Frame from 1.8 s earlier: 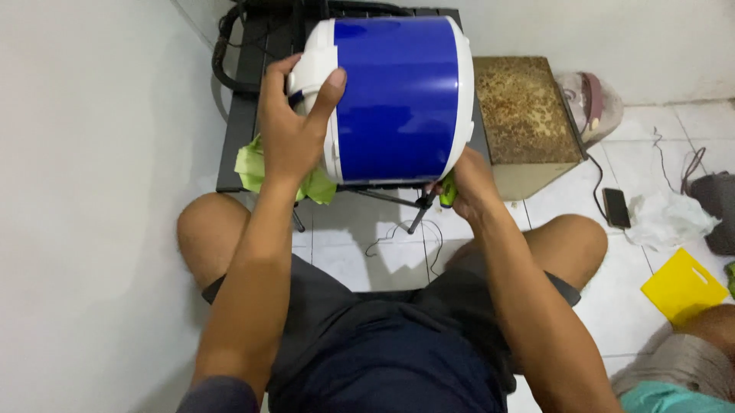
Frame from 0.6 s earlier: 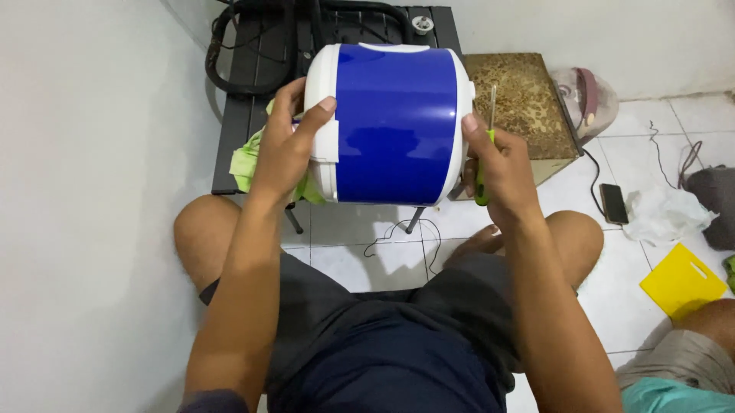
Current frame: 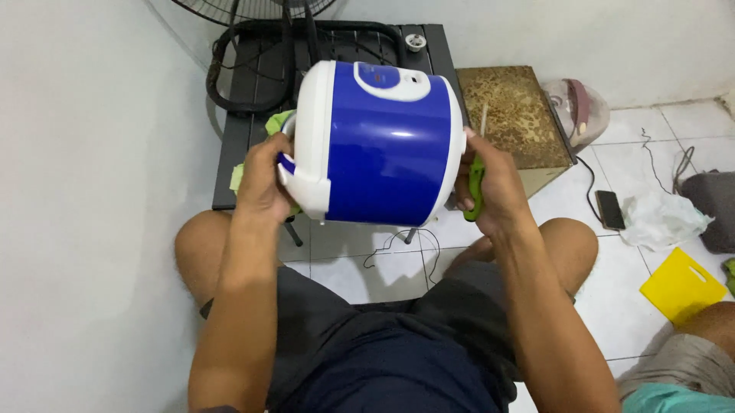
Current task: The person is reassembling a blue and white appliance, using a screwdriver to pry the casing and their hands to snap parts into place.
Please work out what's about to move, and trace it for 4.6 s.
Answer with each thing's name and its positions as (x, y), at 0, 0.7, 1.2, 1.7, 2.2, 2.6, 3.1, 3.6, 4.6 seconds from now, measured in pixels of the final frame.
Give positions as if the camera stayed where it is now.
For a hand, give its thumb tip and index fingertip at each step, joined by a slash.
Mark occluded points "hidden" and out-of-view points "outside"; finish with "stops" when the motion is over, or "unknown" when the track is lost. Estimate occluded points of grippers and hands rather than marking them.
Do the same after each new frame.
blue and white rice cooker: (377, 143) (367, 129) (370, 125) (368, 126) (366, 128) (366, 129) (363, 130) (362, 126) (367, 121)
green-handled screwdriver: (478, 163) (476, 155) (450, 169) (445, 177) (438, 186) (437, 189) (436, 201) (424, 209) (437, 198)
clear plastic condensation cup: hidden (339, 46) (342, 47) (341, 50) (339, 53) (338, 56) (337, 68) (345, 104) (361, 144)
left hand: (294, 150)/(291, 145) (282, 131)/(278, 98) (291, 110)/(285, 96) (288, 112)/(285, 99) (287, 118)/(285, 104) (276, 118)/(285, 106) (259, 91)/(287, 107) (250, 92)/(268, 122) (310, 142)/(297, 136)
right hand: (472, 126)/(448, 158) (455, 135)/(447, 172) (404, 162)/(435, 124) (398, 167)/(437, 122) (397, 172)/(437, 125) (401, 175)/(434, 128) (399, 194)/(442, 145) (392, 203)/(433, 166) (408, 191)/(433, 157)

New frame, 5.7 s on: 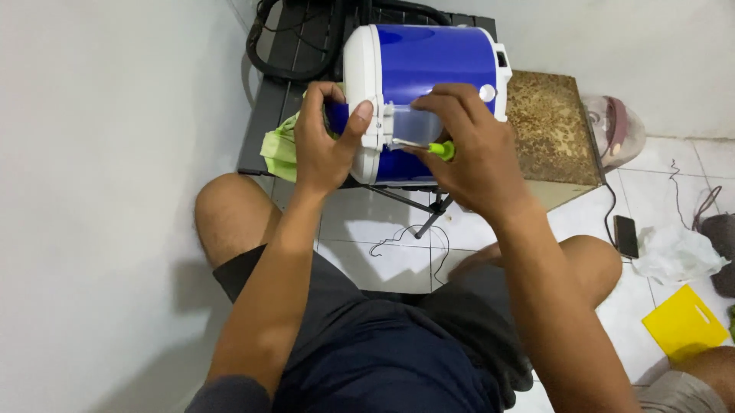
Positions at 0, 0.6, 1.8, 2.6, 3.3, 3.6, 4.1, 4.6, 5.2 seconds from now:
blue and white rice cooker: (418, 103) (425, 107) (425, 102) (423, 100) (430, 102) (426, 102) (438, 91) (425, 93) (448, 113)
green-handled screwdriver: (440, 149) (493, 136) (500, 142) (543, 137) (492, 148) (521, 136) (477, 138) (417, 172) (431, 184)
clear plastic condensation cup: (416, 124) (454, 108) (471, 117) (513, 93) hidden hidden hidden (521, 125) hidden
left hand: (367, 111)/(346, 105) (363, 110)/(346, 99) (402, 134)/(387, 83) (393, 132)/(385, 70) (393, 123)/(384, 63) (395, 129)/(378, 68) (401, 130)/(382, 72) (381, 143)/(359, 85) (408, 156)/(399, 99)
right hand: (414, 146)/(419, 105) (437, 136)/(458, 85) (452, 151)/(482, 89) (493, 124)/(510, 93) (478, 162)/(493, 145) (504, 138)/(504, 127) (441, 146)/(430, 107) (395, 186)/(376, 118) (410, 190)/(407, 122)

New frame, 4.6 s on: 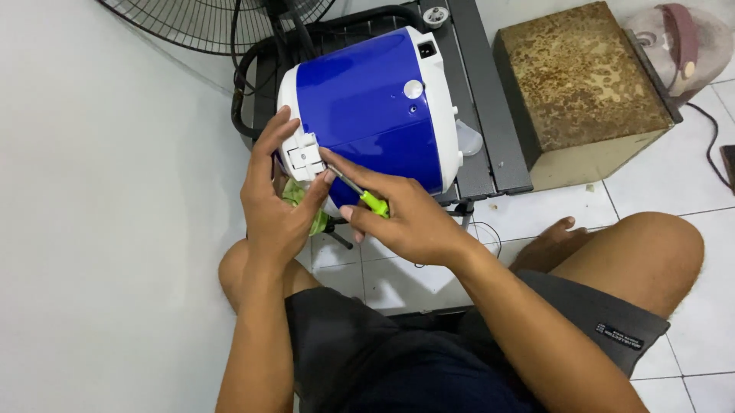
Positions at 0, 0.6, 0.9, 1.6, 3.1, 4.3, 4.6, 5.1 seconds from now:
blue and white rice cooker: (367, 120) (395, 136) (378, 127) (381, 121) (380, 124) (375, 128) stops
green-handled screwdriver: (372, 202) (392, 210) (488, 199) (493, 184) stops
left hand: (333, 176)/(298, 125) (364, 184)/(341, 131) (358, 157)/(346, 116) (443, 156)/(428, 95) (433, 172)/(442, 122) (424, 114)/(426, 59) (432, 121)/(426, 59) (431, 121)/(425, 58)
right hand: (350, 220)/(322, 154) (371, 219)/(355, 152) (454, 190)/(448, 179) (475, 186)/(478, 184) (472, 182)/(475, 179) stops

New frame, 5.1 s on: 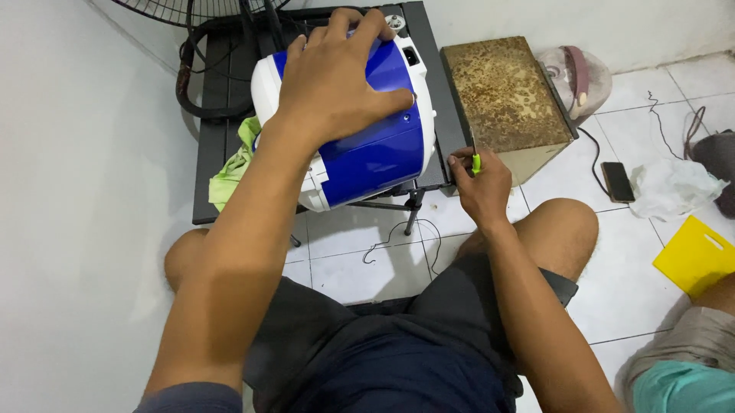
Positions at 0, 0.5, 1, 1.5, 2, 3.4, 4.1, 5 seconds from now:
left hand: (401, 102)/(386, 37) (407, 99)/(383, 33) (401, 99)/(385, 28) (408, 98)/(384, 28) (381, 103)/(387, 28) (365, 118)/(388, 37) (368, 113)/(388, 35) (389, 133)/(362, 41)

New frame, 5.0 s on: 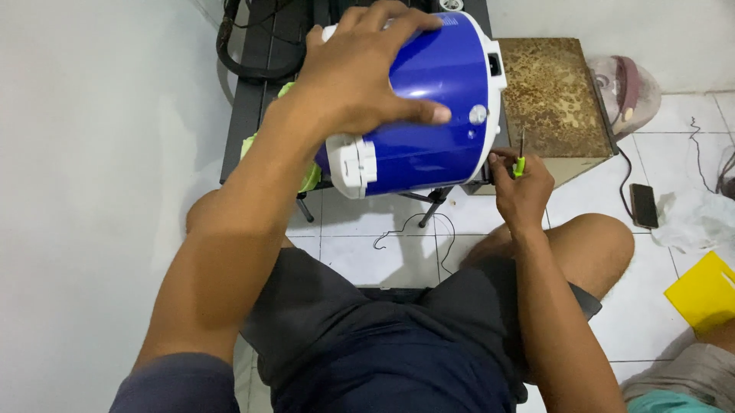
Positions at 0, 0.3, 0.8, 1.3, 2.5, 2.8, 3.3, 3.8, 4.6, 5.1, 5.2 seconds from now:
blue and white rice cooker: (408, 106) (400, 97) (397, 102) (403, 97) (398, 73) (404, 73) (391, 99) stops
green-handled screwdriver: (519, 165) (518, 165) (518, 163) (564, 139) (507, 121) (512, 123) (536, 102) (514, 104) (521, 80) (521, 89) (522, 88)
left hand: (441, 125)/(433, 22) (430, 87)/(417, 9) (432, 88)/(425, 15) (432, 90)/(425, 8) (399, 19)/(410, 0) (402, 19)/outside (443, 102)/(454, 35) (447, 103)/(458, 35) (466, 102)/(472, 33) (458, 106)/(476, 35) (452, 94)/(472, 49)
right hand: (493, 159)/(496, 156) (492, 161)/(495, 156) (495, 161)/(497, 159) (520, 133)/(523, 123) (461, 113)/(465, 106) (463, 113)/(469, 102) (475, 99)/(478, 91) (467, 106)/(471, 97) (477, 98)/(480, 100) (473, 98)/(489, 87) (474, 96)/(490, 90)

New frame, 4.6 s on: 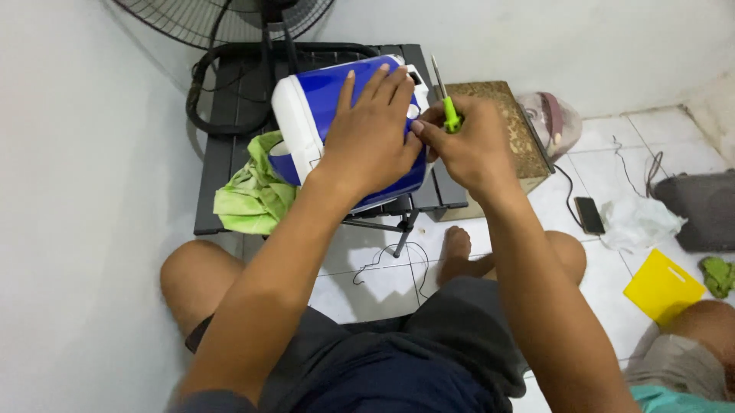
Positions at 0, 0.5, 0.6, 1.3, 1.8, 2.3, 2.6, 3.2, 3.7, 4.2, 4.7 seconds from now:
green-handled screwdriver: (450, 112) (452, 120) (452, 119) (452, 119) (470, 140) (466, 141) (456, 134) (428, 125) (421, 123) hidden hidden
left hand: (411, 134)/(407, 80) (405, 138)/(409, 81) (398, 128)/(408, 92) (402, 130)/(406, 123) (405, 128)/(407, 122) (406, 129)/(407, 125) (406, 130)/(409, 124) (399, 127)/(406, 124) (402, 126)/(406, 120) stops
right hand: (418, 130)/(421, 131) (415, 130)/(428, 120) (416, 128)/(428, 123) (415, 128)/(427, 131) (460, 151)/(471, 131) (467, 148)/(468, 131) (471, 140)/(464, 118) (447, 133)/(457, 132) (453, 124)/(450, 122) (452, 121)/(443, 120) (455, 115)/(445, 121)

